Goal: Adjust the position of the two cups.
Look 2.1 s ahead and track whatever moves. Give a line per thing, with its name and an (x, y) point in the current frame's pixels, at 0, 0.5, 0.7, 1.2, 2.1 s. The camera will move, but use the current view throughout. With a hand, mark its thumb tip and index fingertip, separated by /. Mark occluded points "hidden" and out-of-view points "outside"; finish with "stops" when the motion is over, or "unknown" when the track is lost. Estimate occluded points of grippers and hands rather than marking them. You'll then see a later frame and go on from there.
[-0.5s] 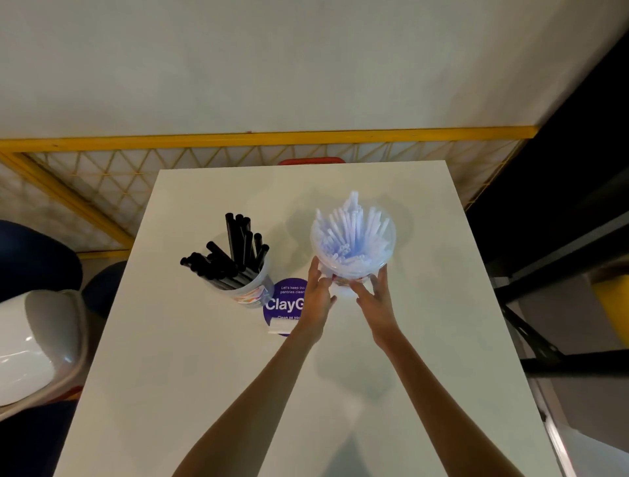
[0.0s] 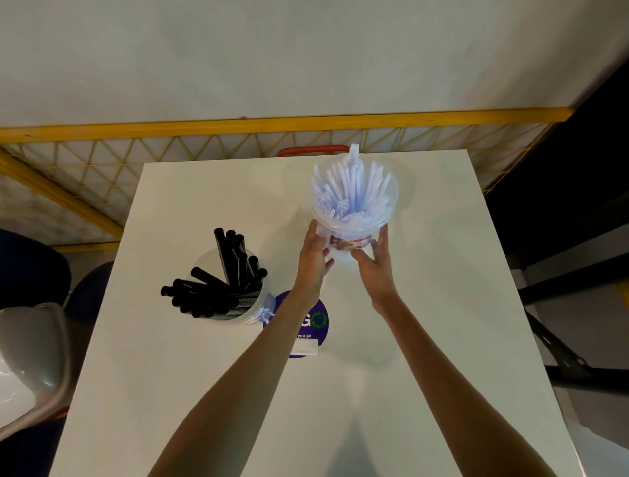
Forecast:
plastic cup of black straws: (228, 287) (228, 287) (228, 287) (233, 285) (261, 209)
left hand: (324, 234)/(318, 217) (330, 241)/(315, 223) (312, 328)/(319, 316) (209, 298)/(214, 283) (235, 224)/(244, 215)
right hand: (352, 245)/(378, 214) (351, 252)/(378, 223) (332, 305)/(337, 276) (260, 318)/(268, 291) (275, 244)/(287, 219)

